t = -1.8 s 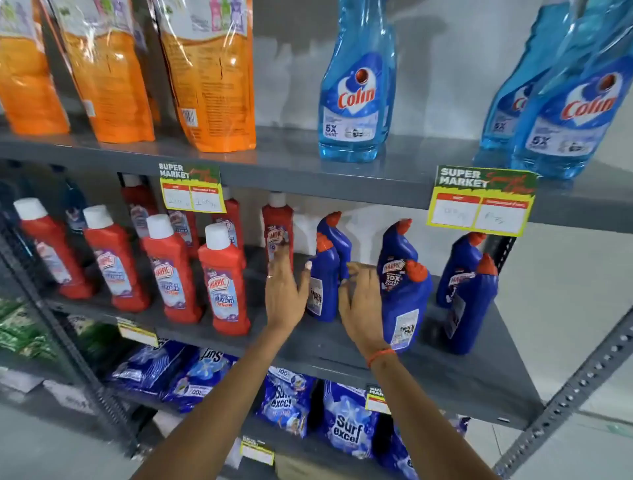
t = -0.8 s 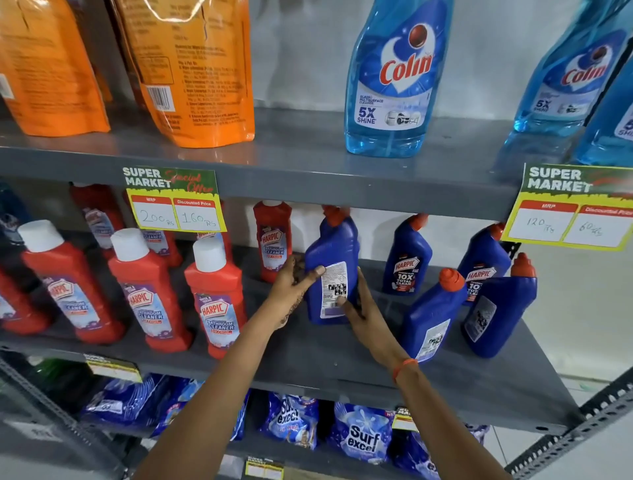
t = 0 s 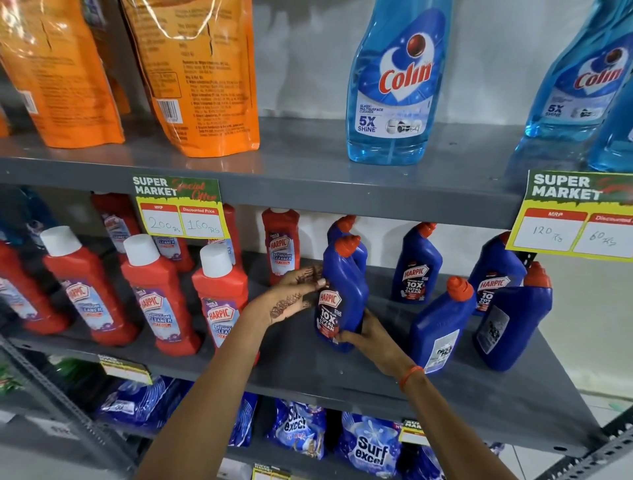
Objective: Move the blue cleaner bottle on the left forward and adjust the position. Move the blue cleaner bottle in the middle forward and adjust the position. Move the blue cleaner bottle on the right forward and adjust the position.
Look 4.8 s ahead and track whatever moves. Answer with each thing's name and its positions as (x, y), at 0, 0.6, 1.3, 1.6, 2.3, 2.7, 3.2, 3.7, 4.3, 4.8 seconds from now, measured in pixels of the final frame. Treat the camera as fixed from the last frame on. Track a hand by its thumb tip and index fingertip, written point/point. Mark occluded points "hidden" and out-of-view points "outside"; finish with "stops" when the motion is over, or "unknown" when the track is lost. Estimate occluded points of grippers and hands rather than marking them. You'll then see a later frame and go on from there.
blue Harpic bottle with red cap: (439, 328) (439, 328) (439, 328) (439, 328) (437, 301) (420, 298) (421, 313) stops
blue Harpic bottle with red cap: (513, 319) (513, 319) (513, 319) (513, 319) (513, 319) (513, 319) (513, 319) (513, 319) (515, 318) (522, 302)
left hand: (325, 286)/(333, 272) (314, 284)/(312, 270) (329, 283)/(306, 257) (414, 304)/(399, 283) (434, 301)/(427, 281) (438, 292)/(422, 284) (420, 313)/(413, 293) (460, 305)/(419, 258) (519, 323)/(508, 294) (534, 280)/(506, 291)
right hand: (335, 339)/(336, 309) (332, 332)/(338, 296) (361, 306)/(370, 276) (462, 327)/(465, 297) (432, 350)/(441, 320) (414, 355)/(432, 324) (416, 345)/(432, 319) (487, 347)/(500, 325) (508, 355)/(517, 339) (494, 354)/(537, 308)

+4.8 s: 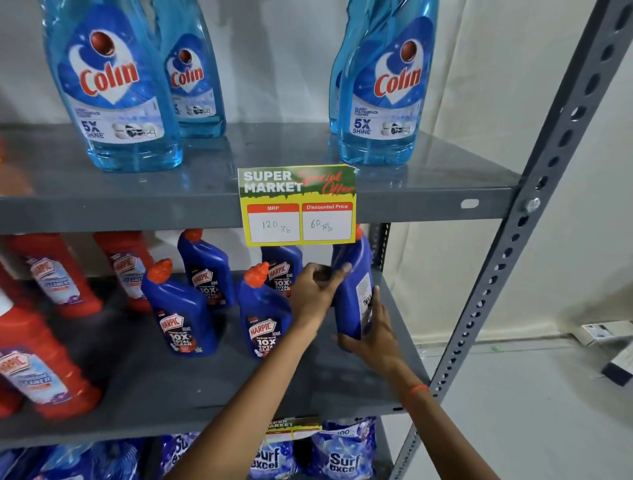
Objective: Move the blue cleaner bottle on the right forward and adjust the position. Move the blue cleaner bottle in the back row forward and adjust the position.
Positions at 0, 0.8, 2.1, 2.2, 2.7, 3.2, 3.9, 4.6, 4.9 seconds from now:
blue Harpic bottle with red cap: (264, 313) (264, 313) (264, 313) (264, 313) (264, 313) (264, 313) (269, 312) (278, 345) (266, 354)
blue Harpic bottle with red cap: (352, 285) (352, 295) (372, 322) (377, 330) (380, 341) (378, 346) stops
left hand: (348, 264)/(336, 277) (348, 290)/(338, 280) (365, 358)/(358, 341) (368, 366)/(360, 347) (376, 378)/(363, 359) (338, 358)/(324, 329) (257, 347)/(253, 328) (262, 381)/(261, 362) (246, 360)/(229, 327)
right hand: (335, 338)/(372, 287) (358, 322)/(361, 296) (394, 364)/(383, 343) (397, 373)/(386, 351) (398, 382)/(391, 362) (382, 366)/(417, 339) (290, 349)/(294, 330) (299, 378)/(298, 368) (285, 350)/(307, 322)

